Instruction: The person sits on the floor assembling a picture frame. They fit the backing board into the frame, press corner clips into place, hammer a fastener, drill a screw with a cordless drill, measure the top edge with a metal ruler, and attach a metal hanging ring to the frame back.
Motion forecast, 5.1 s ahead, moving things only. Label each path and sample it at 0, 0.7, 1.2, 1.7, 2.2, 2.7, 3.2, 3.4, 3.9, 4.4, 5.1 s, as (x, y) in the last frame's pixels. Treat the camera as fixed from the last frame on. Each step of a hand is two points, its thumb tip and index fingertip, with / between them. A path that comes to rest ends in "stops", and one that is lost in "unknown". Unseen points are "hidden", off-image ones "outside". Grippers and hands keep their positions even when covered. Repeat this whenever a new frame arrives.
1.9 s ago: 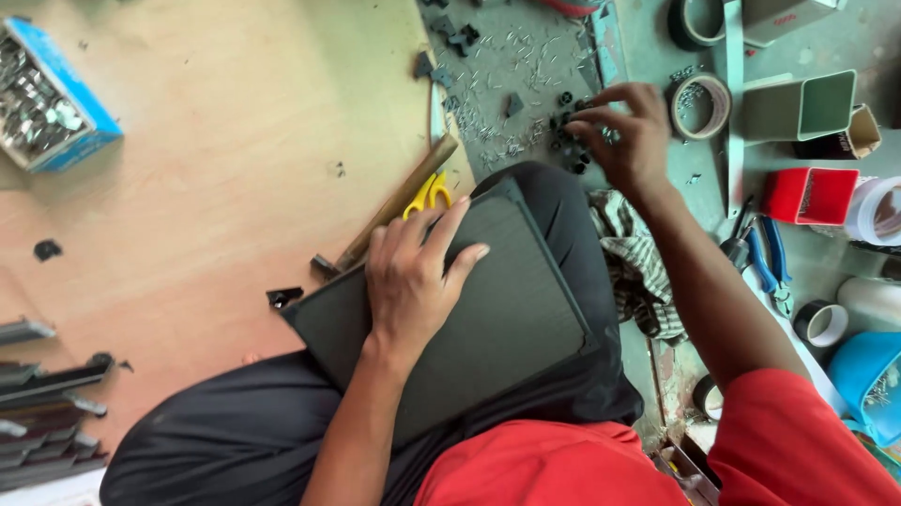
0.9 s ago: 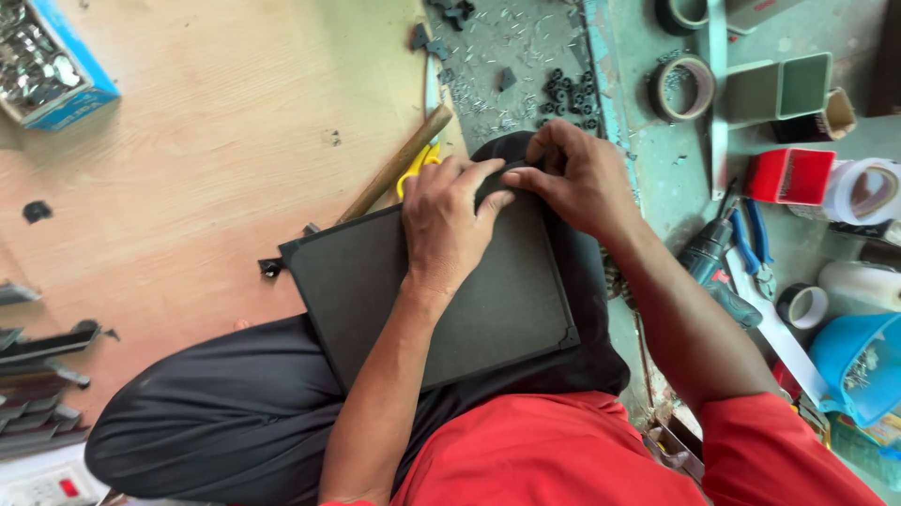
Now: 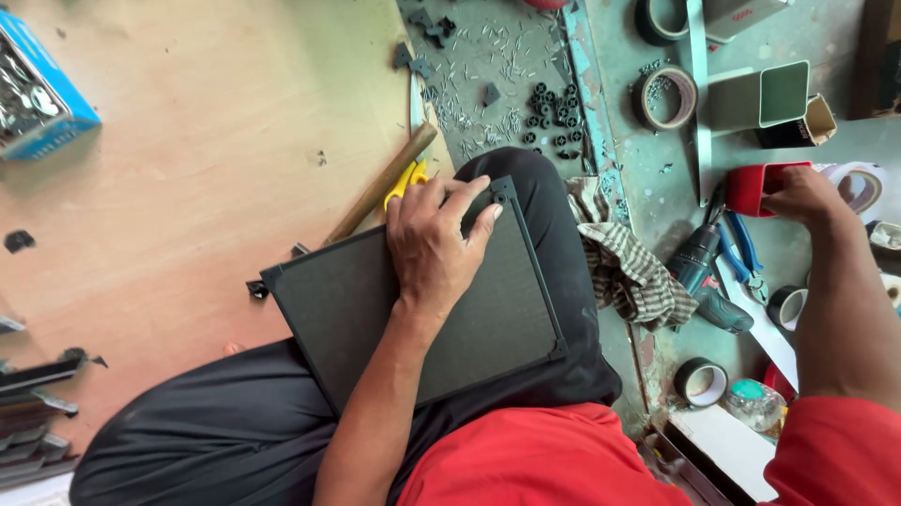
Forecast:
striped cloth rag: (624, 271) (624, 271) (624, 271) (624, 271) (624, 271) (624, 271) (624, 271) (624, 271) (604, 277) (653, 386) (653, 386)
small black rubber foot: (498, 197) (497, 188) (495, 181) (502, 178) (504, 180) (503, 181) (504, 184) (504, 185) (504, 187) stops
right hand: (763, 199)/(773, 192) (664, 50)/(665, 48) (629, 32)/(628, 26) (641, 36)/(639, 28) (597, 143)/(590, 139) (542, 173)/(538, 171) (510, 179)/(514, 177) (509, 180)/(512, 175) (593, 233)/(601, 202) (699, 273)/(702, 246) (726, 254)/(735, 246)

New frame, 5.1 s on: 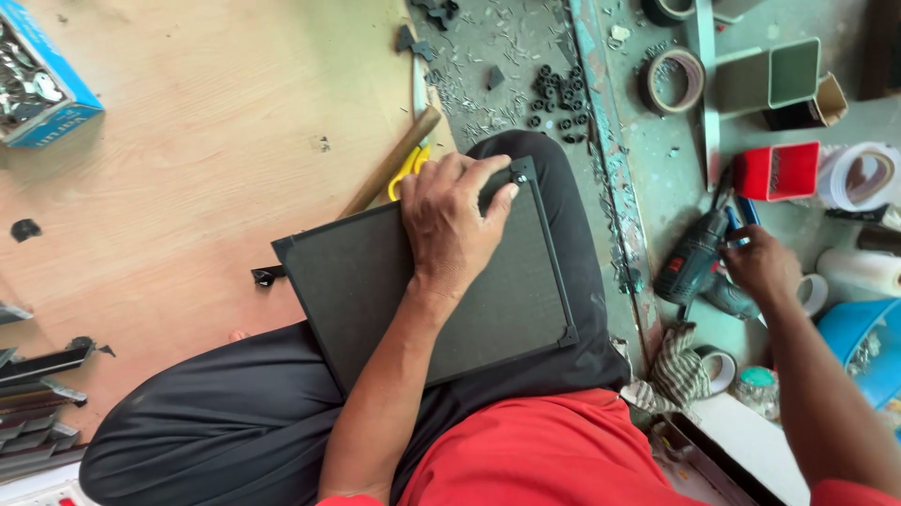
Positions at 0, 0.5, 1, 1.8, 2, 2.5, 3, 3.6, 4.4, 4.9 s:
wooden-handled hammer: (384, 171) (384, 171) (349, 189) (619, 203) (611, 203) (738, 218) (677, 215) (681, 182) (602, 243) (602, 243)
small black rubber foot: (518, 179) (516, 178) (508, 163) (516, 177) (521, 175) (513, 169) (509, 175) (508, 173) (509, 178) (511, 184)
left hand: (515, 191)/(505, 158) (510, 186)/(500, 156) (504, 180)/(493, 150) (511, 189)/(502, 160) (511, 189)/(499, 163) (510, 204)/(492, 143) (518, 227)/(480, 151) (517, 222)/(486, 146) (508, 190)/(498, 159) (513, 192)/(508, 173)
right hand: (730, 245)/(739, 237) (528, 88)/(516, 60) (369, 179)/(356, 167) (655, 238)/(653, 198) (659, 239)/(657, 204) (688, 226)/(695, 193) (658, 234)/(650, 193) (689, 213)/(681, 178) (719, 254)/(741, 209) (741, 212)/(719, 176)

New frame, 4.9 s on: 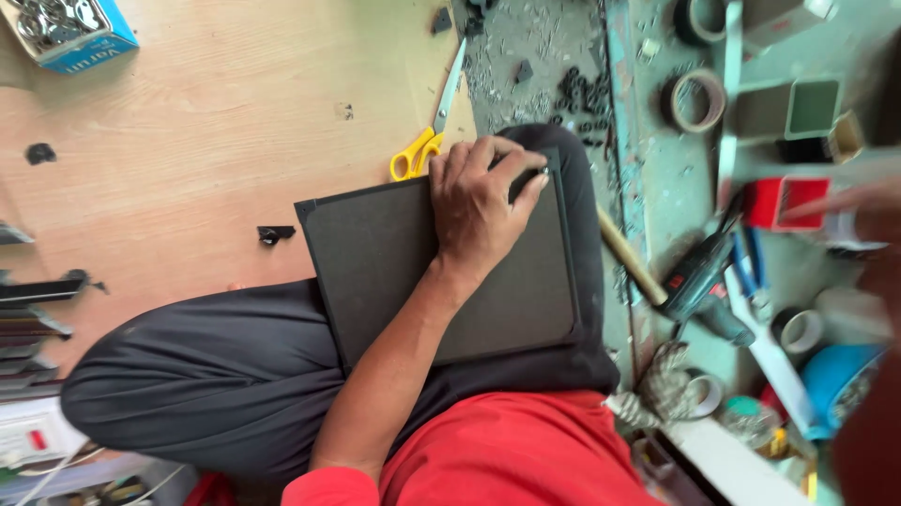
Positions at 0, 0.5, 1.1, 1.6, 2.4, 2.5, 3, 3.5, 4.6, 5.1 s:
black picture frame: (442, 266) (440, 261) (448, 261) (449, 262) (443, 264) (444, 265) (445, 266) (442, 263) (446, 268) (496, 252)
cordless drill: (700, 278) (700, 278) (700, 278) (715, 260) (414, 209) (445, 201) (500, 189) (517, 190) (683, 225) (670, 317)
small black rubber foot: (542, 171) (536, 163) (540, 165) (543, 167) (544, 169) (545, 169) (543, 170) hidden (545, 169) (453, 188)
left hand: (543, 181)/(540, 160) (536, 174)/(539, 150) (538, 173)/(539, 153) (542, 177)/(541, 154) (543, 179)/(547, 155) (543, 179)/(548, 156) (543, 178)/(544, 153) (540, 174)/(538, 158) (554, 179)/(543, 142) (410, 139)/(382, 134)
right hand: (772, 224)/(753, 187) (802, 122)/(780, 126) (732, 288)/(755, 257) (725, 299)/(763, 259) (692, 237)/(688, 203) (694, 236)/(690, 202) (689, 229)/(687, 194) (701, 214)/(694, 172) (699, 245)/(695, 209) (667, 250)/(669, 241)

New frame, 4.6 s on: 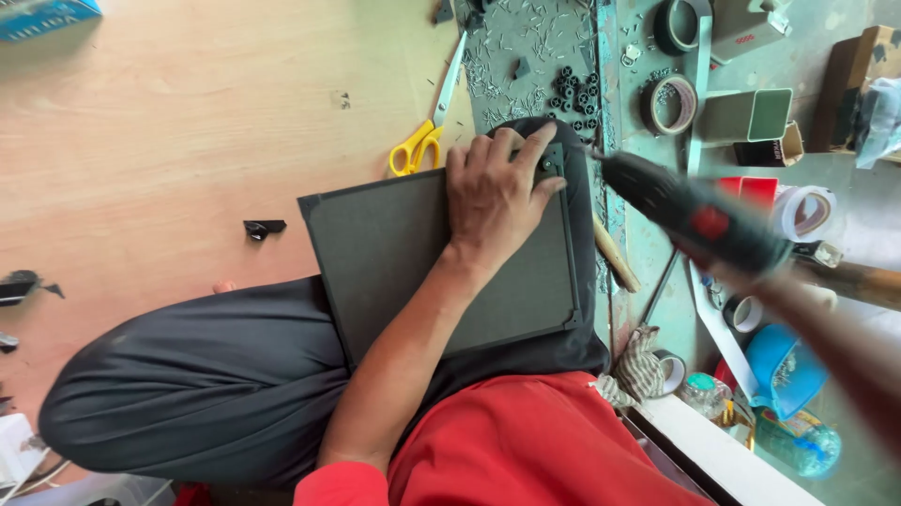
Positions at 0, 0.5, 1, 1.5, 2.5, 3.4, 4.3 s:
black picture frame: (442, 259) (490, 245) (479, 271) (484, 270) (479, 269) (479, 263) (467, 269)
cordless drill: (697, 218) (672, 304) stops
small black rubber foot: (546, 164) (456, 177) (364, 190) (362, 206) (373, 197) (365, 186) (355, 169)
small black rubber foot: hidden hidden hidden (549, 157) (540, 161) (533, 149) (534, 143)
left hand: (553, 175)/(547, 139) (413, 124)/(381, 117) (390, 187)/(335, 161) (532, 196)/(528, 134) (533, 179)/(517, 145) (526, 173)/(522, 125) (533, 155)/(530, 122)
right hand: (668, 246)/(666, 213) (628, 253)/(630, 244) (598, 134)/(603, 127) (544, 177)/(553, 153) (774, 194)/(771, 186) (669, 148)/(671, 142) (630, 151)/(621, 134)

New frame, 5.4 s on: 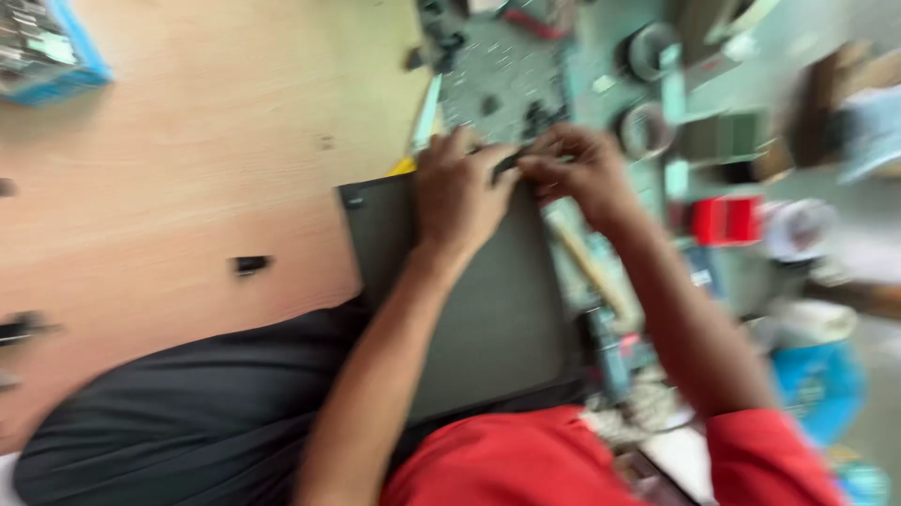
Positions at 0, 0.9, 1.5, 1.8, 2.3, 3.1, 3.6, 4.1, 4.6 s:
black picture frame: (462, 288) (463, 293) (460, 289) (460, 286) (464, 287) (470, 288) (471, 290) (458, 267) (491, 272)
cordless drill: (612, 351) (619, 353) (689, 297) (684, 183) (643, 157) (625, 144) (623, 145) (649, 267) (637, 343)
small black rubber foot: (353, 201) (354, 193) (359, 190) (362, 201) (361, 201) (369, 206) (369, 205) (339, 220) (460, 393)
small black rubber foot: hidden (527, 150) (526, 156) (523, 166) (521, 166) (514, 166) (514, 165) hidden hidden
left hand: (517, 173)/(511, 145) (523, 165)/(519, 136) (524, 167)/(529, 144) (522, 175)/(529, 157) (518, 171)/(523, 153) (516, 172)/(516, 157) (516, 172)/(516, 155) (493, 140)/(468, 102) (358, 262)/(361, 266)
right hand: (523, 163)/(530, 162) (653, 378)/(630, 323) (674, 337)/(672, 298) (672, 235)/(666, 195) (651, 212)/(644, 167) (650, 193)/(652, 163) (649, 192)/(657, 165) (633, 285)/(642, 254) (616, 353)/(614, 335)

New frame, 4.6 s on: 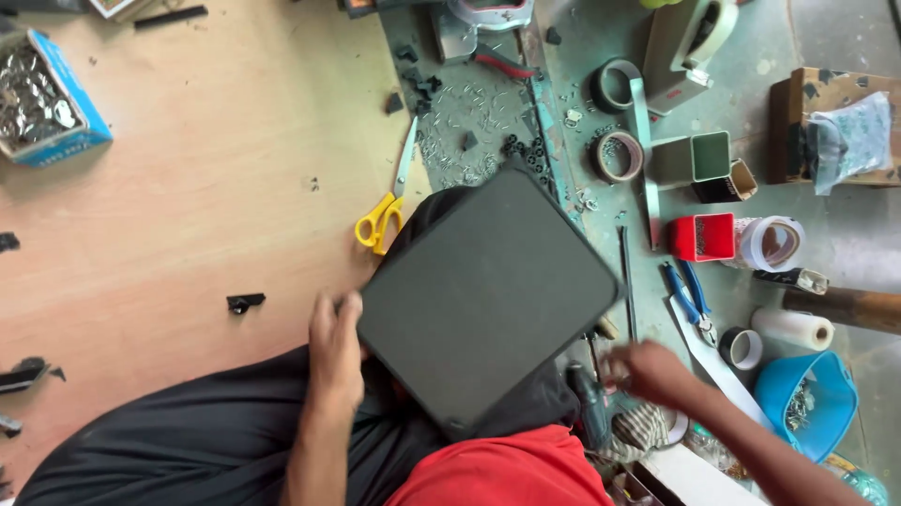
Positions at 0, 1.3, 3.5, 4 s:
left hand: (353, 293)/(356, 297) (382, 231)/(374, 214) (361, 209)/(352, 203) (360, 211)/(352, 203)
right hand: (615, 377)/(612, 359) outside outside outside

